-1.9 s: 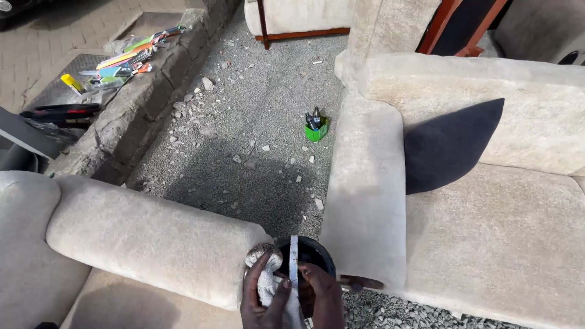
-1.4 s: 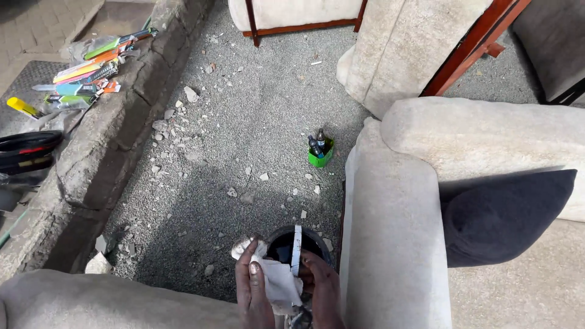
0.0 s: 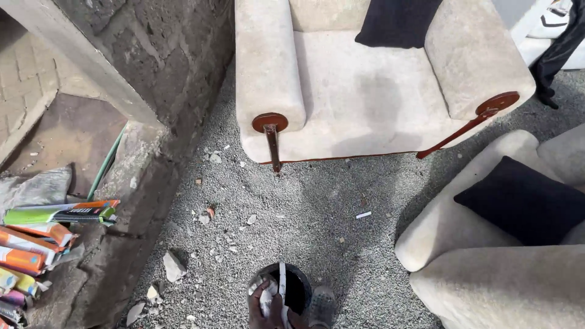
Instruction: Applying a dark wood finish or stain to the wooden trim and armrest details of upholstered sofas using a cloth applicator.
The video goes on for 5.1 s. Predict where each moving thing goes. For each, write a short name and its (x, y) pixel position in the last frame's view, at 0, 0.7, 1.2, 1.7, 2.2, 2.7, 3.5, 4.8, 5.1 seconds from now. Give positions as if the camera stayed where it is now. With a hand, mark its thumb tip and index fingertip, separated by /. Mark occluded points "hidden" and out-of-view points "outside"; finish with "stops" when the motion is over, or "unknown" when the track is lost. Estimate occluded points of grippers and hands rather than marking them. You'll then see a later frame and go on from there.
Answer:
small black pail of wood stain: (280, 291) (247, 205) stops
stained white cloth applicator: (269, 300) (248, 210) (245, 211) (241, 211) (245, 210) (247, 210) (266, 133) (259, 142) (268, 135)
left hand: (275, 296)/(269, 283) (248, 207)/(244, 197) unknown
right hand: (277, 310)/(275, 299) (269, 150)/(269, 131) (284, 138)/(285, 122) (275, 145)/(273, 133) (264, 202)/(264, 202) (274, 181)/(271, 184) (289, 141)/(285, 134) (292, 144)/(289, 141) (289, 144)/(285, 142)

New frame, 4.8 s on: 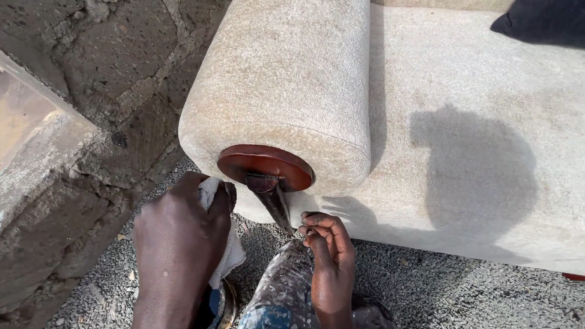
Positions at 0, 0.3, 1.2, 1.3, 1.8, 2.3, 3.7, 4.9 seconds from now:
stained white cloth applicator: (221, 219) (250, 206) (262, 234) (267, 232) (270, 199) (278, 219) (294, 206) (257, 202)
left hand: (229, 189)/(212, 190) (248, 188)/(246, 167) (248, 209)/(250, 202) (256, 214)/(252, 208) (282, 231)/(282, 218) (287, 237)/(290, 219) (306, 208)/(302, 191) (259, 193)/(253, 176)
right hand: (316, 231)/(309, 222) (307, 232)/(299, 223) (311, 240)/(304, 232) (321, 241)/(315, 233) (327, 230)/(320, 223) (333, 220)/(328, 213) (357, 230)/(349, 225) (335, 226)/(327, 219)

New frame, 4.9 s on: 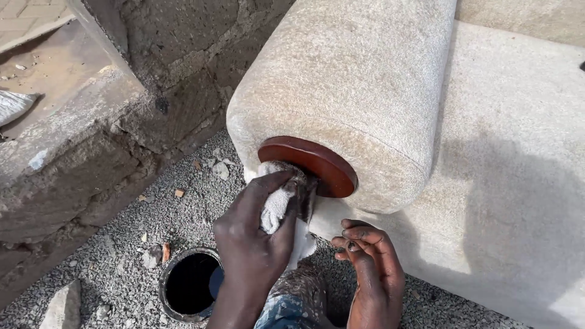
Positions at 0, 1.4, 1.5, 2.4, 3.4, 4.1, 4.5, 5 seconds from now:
stained white cloth applicator: (282, 201) (262, 193) (272, 170) (262, 206) (190, 288) (205, 298) (261, 209) (281, 186)
left hand: (286, 192)/(284, 172) (280, 208)/(270, 190) (282, 195)/(275, 173) (266, 212)/(266, 192) (186, 286)/(196, 267) (213, 284)/(221, 282) (262, 218)/(256, 196) (299, 210)/(293, 186)
right hand: (356, 245)/(349, 235) (369, 247)/(372, 223) (354, 246)/(358, 220) (358, 231)/(358, 212) (226, 282)/(237, 264) (244, 270)/(244, 265) (310, 252)/(308, 241) (317, 237)/(317, 217)

